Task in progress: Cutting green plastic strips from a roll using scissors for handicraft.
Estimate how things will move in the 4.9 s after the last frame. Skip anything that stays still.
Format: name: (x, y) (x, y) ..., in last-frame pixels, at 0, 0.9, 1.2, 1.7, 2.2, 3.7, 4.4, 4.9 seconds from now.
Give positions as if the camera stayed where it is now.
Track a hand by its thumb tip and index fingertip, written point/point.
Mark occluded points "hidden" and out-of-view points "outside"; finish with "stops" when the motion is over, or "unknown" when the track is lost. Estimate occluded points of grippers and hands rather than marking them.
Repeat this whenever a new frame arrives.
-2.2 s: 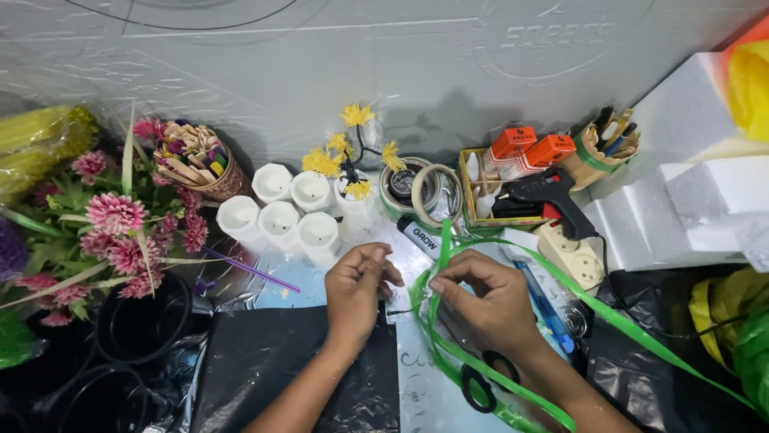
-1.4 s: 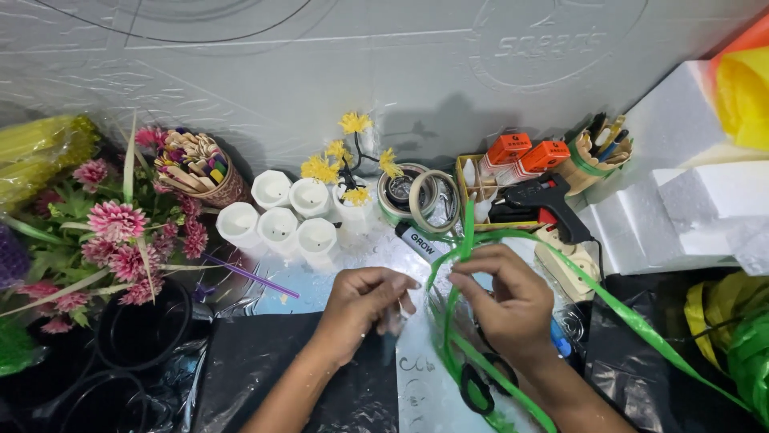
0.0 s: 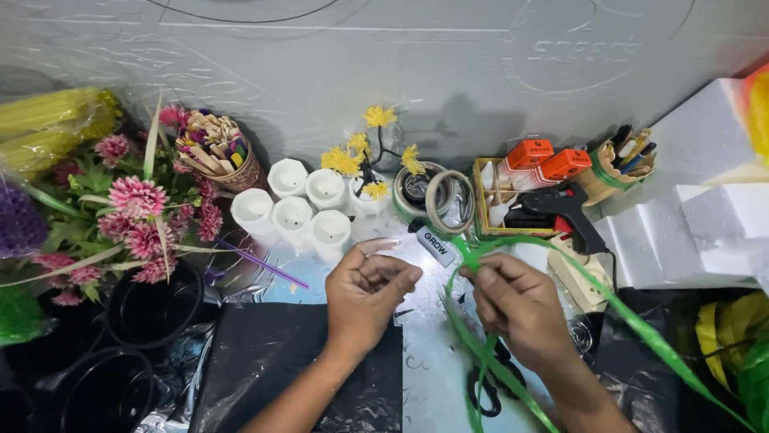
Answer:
left hand: (417, 272)/(398, 247) (428, 282)/(399, 275) (417, 274)/(416, 257) (415, 274)/(413, 253) (414, 273)/(415, 254) (405, 265)/(408, 266) (402, 261)/(403, 262) (393, 257)/(396, 257)
right hand: (482, 275)/(468, 280) (441, 291)/(436, 289) (445, 288)/(439, 292) (445, 282)/(431, 299) (440, 286)/(427, 298) (444, 288)/(430, 288) stops

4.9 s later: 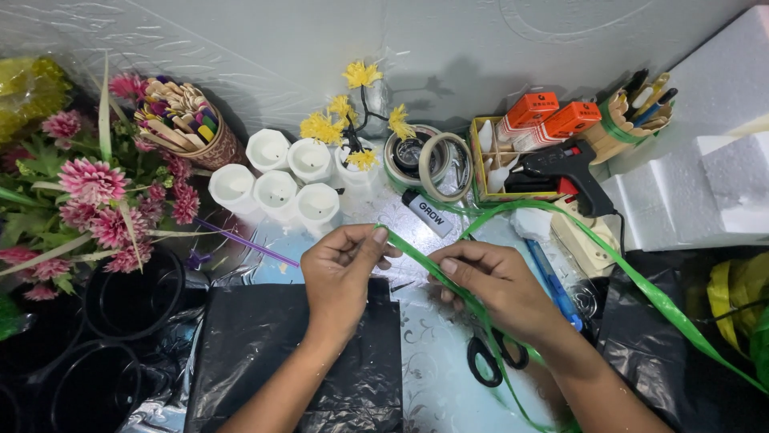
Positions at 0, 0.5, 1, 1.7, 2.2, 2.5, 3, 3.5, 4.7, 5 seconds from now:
long green plastic strip: (481, 220) (483, 217) (484, 217) (483, 217) (482, 216) (481, 216) (487, 214) (493, 210) (608, 243) (628, 253)
left hand: (383, 233)/(386, 232) (371, 223)/(374, 225) (371, 222)/(374, 225) (370, 221)/(373, 222) (371, 223)/(374, 223) (371, 223)/(374, 224) (373, 224)/(374, 223) (363, 220)/(365, 220) (703, 63)/(725, 72) (758, 82)/outside
right hand: (444, 266)/(425, 264) (452, 273)/(436, 268) (451, 278)/(437, 269) (453, 267)/(439, 267) (453, 264)/(441, 265) (455, 266)/(442, 266) (454, 264)/(443, 267) (461, 251)/(451, 255) (462, 272)/(489, 273) (476, 262)/(514, 271)

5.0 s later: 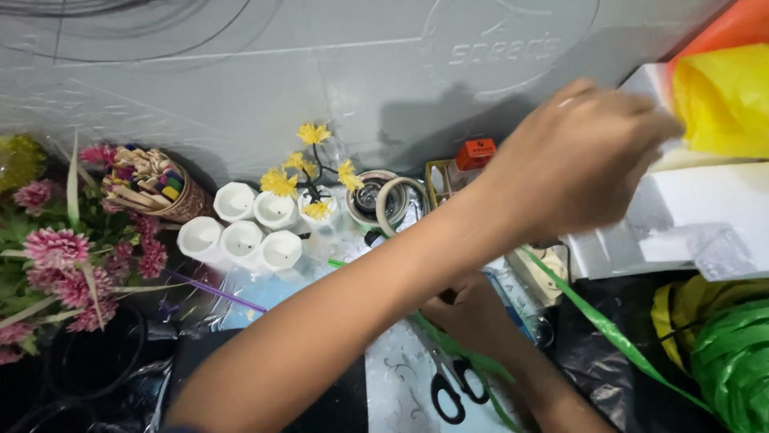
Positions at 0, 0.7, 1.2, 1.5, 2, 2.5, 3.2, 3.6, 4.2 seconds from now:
long green plastic strip: (565, 289) (469, 242) (464, 242) (453, 251) (446, 247) (430, 252) (443, 280) stops
black-handled scissors: (447, 375) (447, 375) (447, 375) (447, 375) (447, 375) (443, 376) (413, 376) (387, 357) (382, 352)
left hand: (627, 145)/(665, 144) (387, 306)/(390, 297) (380, 307)/(380, 313) (379, 315)/(378, 323) (372, 307)/(369, 319) (371, 297)/(369, 309) stops
right hand: (432, 302)/(464, 310) (402, 305)/(398, 305) (465, 328)/(466, 320) (446, 329)/(453, 326) (430, 424)/(426, 410) (455, 414)/(453, 367) (404, 395)/(411, 375) (380, 365)/(388, 347) (377, 362)/(386, 345)

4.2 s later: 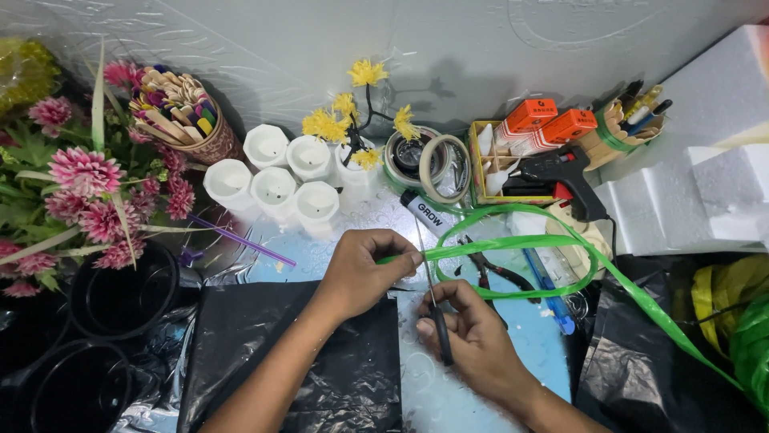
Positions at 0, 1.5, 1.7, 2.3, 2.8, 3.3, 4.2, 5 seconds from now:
long green plastic strip: (502, 243) (503, 210) (503, 210) (495, 211) stops
black-handled scissors: (436, 310) (423, 329) (436, 339) stops
short green plastic piece: hidden (396, 226) (399, 223) (410, 228) (418, 246) (412, 229) (427, 239) (421, 238)
left hand: (420, 253)/(417, 265) (392, 226)/(400, 227) (396, 226)/(403, 220) (400, 235)/(404, 215) (418, 254)/(425, 226) (398, 225)/(386, 197) (411, 233)/(405, 221) (408, 236)/(394, 202)
right hand: (420, 322)/(427, 306) (444, 360)/(445, 341) (450, 321)/(453, 307) (516, 228)/(514, 221) (459, 257)/(446, 244) (460, 246)/(453, 240) (452, 246)/(440, 235) (473, 255)/(452, 236)

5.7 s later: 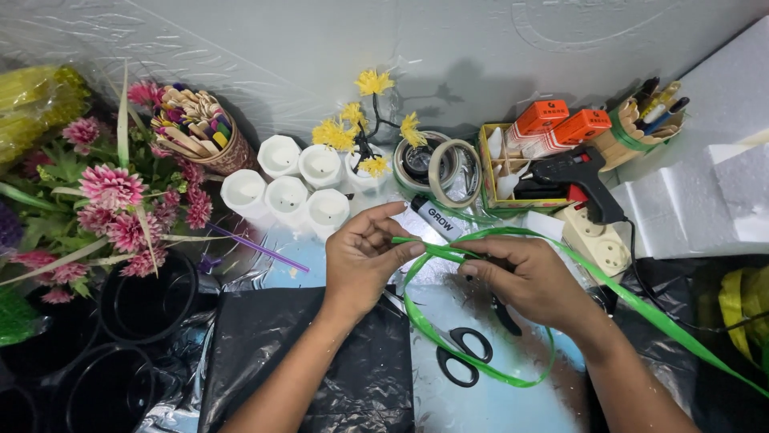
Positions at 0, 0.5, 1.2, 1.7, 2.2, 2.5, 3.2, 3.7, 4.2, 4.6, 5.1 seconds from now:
long green plastic strip: (493, 231) (469, 242) (461, 251) (462, 247) (456, 247) (452, 251) (457, 246) (460, 245) (455, 245) (477, 239) (488, 239)
short green plastic piece: (430, 249) (433, 248) (431, 247) (424, 253) (442, 265) (436, 266) (441, 267) (419, 253) (438, 272) (383, 242) (387, 241)
left hand: (423, 248)/(401, 207) (421, 246)/(399, 206) (423, 248)/(399, 207) (434, 260)/(426, 223) (410, 271)/(431, 266) (409, 271)/(429, 264) (421, 270)/(432, 273) (402, 254)/(415, 271) (428, 269)/(436, 266) (396, 233)/(402, 249) (398, 233)/(405, 250)
right hand: (463, 262)/(450, 240) (459, 264)/(455, 252) (457, 260)/(449, 237) (465, 260)/(454, 266) (451, 270)/(445, 270) (464, 257)/(451, 257) (455, 262)/(446, 265) (469, 257)/(461, 262) (452, 264)/(444, 260) (460, 368)/(460, 347) (468, 377)/(451, 346)

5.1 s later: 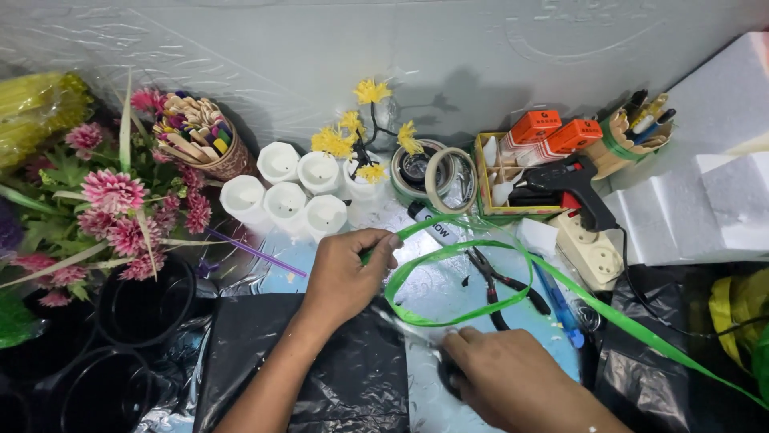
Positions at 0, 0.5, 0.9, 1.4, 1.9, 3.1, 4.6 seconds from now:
long green plastic strip: (481, 243) (477, 243) (472, 244) (478, 242) (481, 232) (486, 227) (495, 230)
black-handled scissors: (435, 349) (516, 378) (493, 319) (480, 312) (459, 299) (455, 294) (436, 329)
short green plastic piece: (382, 245) (381, 245) (381, 248) (388, 244) (410, 254) (416, 253) (380, 244)
left hand: (393, 238)/(399, 254) (393, 239)/(396, 263) (396, 241)/(400, 266) (392, 237)/(400, 257) (413, 253)/(417, 278) (409, 253)/(419, 267) (385, 240)/(389, 235)
right hand: (463, 381)/(445, 350) (538, 396)/(518, 389) (515, 358)/(489, 324) (475, 333)/(472, 318) (452, 317)/(449, 297) (462, 308)/(448, 288) (554, 304)/(564, 306)

